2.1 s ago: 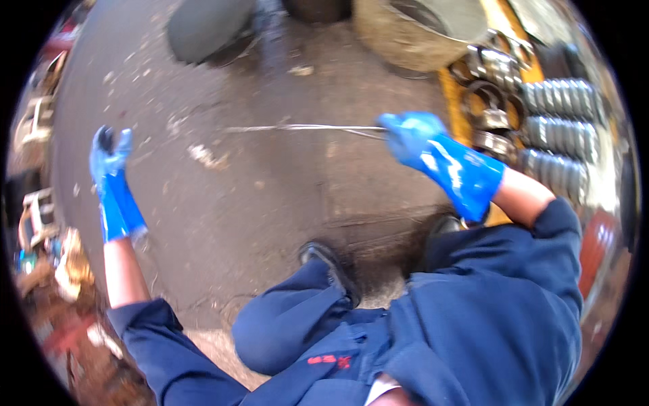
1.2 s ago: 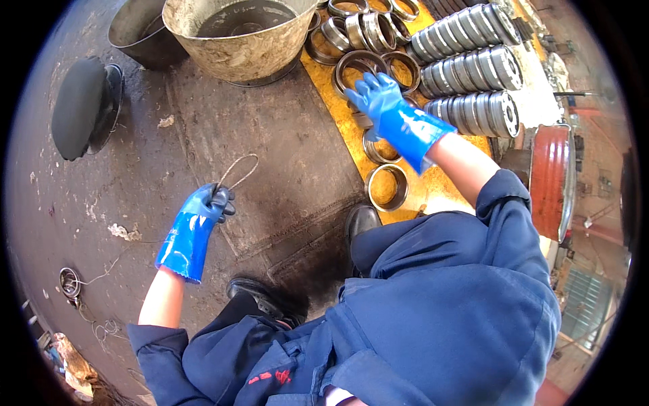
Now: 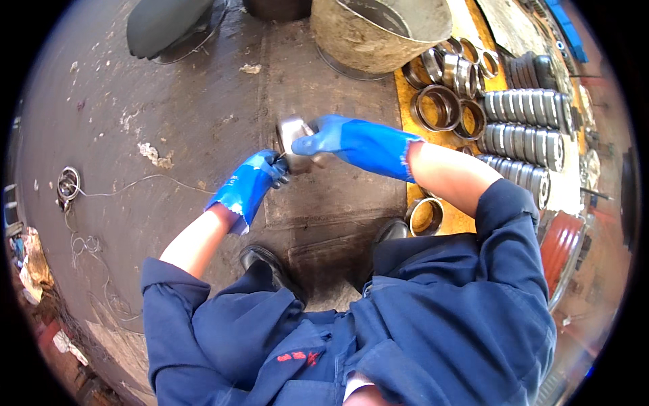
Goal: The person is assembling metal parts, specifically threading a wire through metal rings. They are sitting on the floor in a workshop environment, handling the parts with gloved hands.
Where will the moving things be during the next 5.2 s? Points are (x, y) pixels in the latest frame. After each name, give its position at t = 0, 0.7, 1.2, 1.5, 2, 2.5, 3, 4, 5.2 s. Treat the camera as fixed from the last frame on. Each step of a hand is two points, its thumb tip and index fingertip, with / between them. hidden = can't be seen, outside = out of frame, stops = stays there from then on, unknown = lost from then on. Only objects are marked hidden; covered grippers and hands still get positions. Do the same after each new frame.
thin wire with looped end: (167, 178) (163, 166) (159, 167) (171, 154) (191, 122) (253, 79) (263, 137) (272, 167) (164, 159)
stack of shiny steel rings: (295, 142) (293, 145) (302, 132) (302, 137) (81, 152) (65, 168) stops
single steel bearing ring: (425, 216) (425, 216) (425, 216) (425, 216) (425, 216) (425, 216) (425, 222) (450, 173) (310, 145)
short stack of steel rings: (437, 180) (437, 180) (437, 180) (437, 180) (437, 180) (437, 180) (437, 180) (440, 174) (292, 152)
left hand: (291, 164)/(293, 166) (288, 164)/(292, 147) (311, 138)/(314, 137) (306, 156)/(305, 152) (60, 156)/(57, 158) (244, 85)/(243, 60) (259, 150)/(258, 157) (273, 176)/(270, 183) (300, 171)/(301, 166)
right hand: (308, 138)/(320, 135) (308, 142)/(307, 139) (313, 165)/(316, 162) (352, 143)/(353, 144) (428, 108)/(422, 108) (292, 82)/(297, 74) (417, 198)/(422, 198) (420, 178)/(426, 178) (315, 151)/(314, 149)

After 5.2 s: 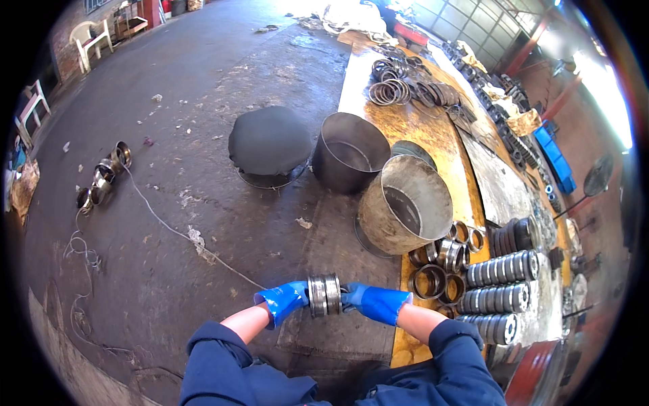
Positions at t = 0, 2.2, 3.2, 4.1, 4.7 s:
thin wire with looped end: (208, 252) (353, 294) (318, 287) (250, 278) (213, 262)
single steel bearing ring: (333, 294) (142, 161) stops
short stack of steel rings: (318, 295) (124, 163) stops
stack of dark steel rings: (427, 281) (427, 281) (419, 278) (333, 306) (280, 289)
left hand: (315, 311)/(316, 308) (333, 297)/(340, 282) (321, 298)/(315, 302) (334, 309)/(338, 307) (198, 255)/(207, 252)
right hand: (333, 299)/(330, 298) (377, 310)/(372, 306) (405, 286)/(407, 280) (357, 300)/(350, 307) (302, 289)/(310, 290)

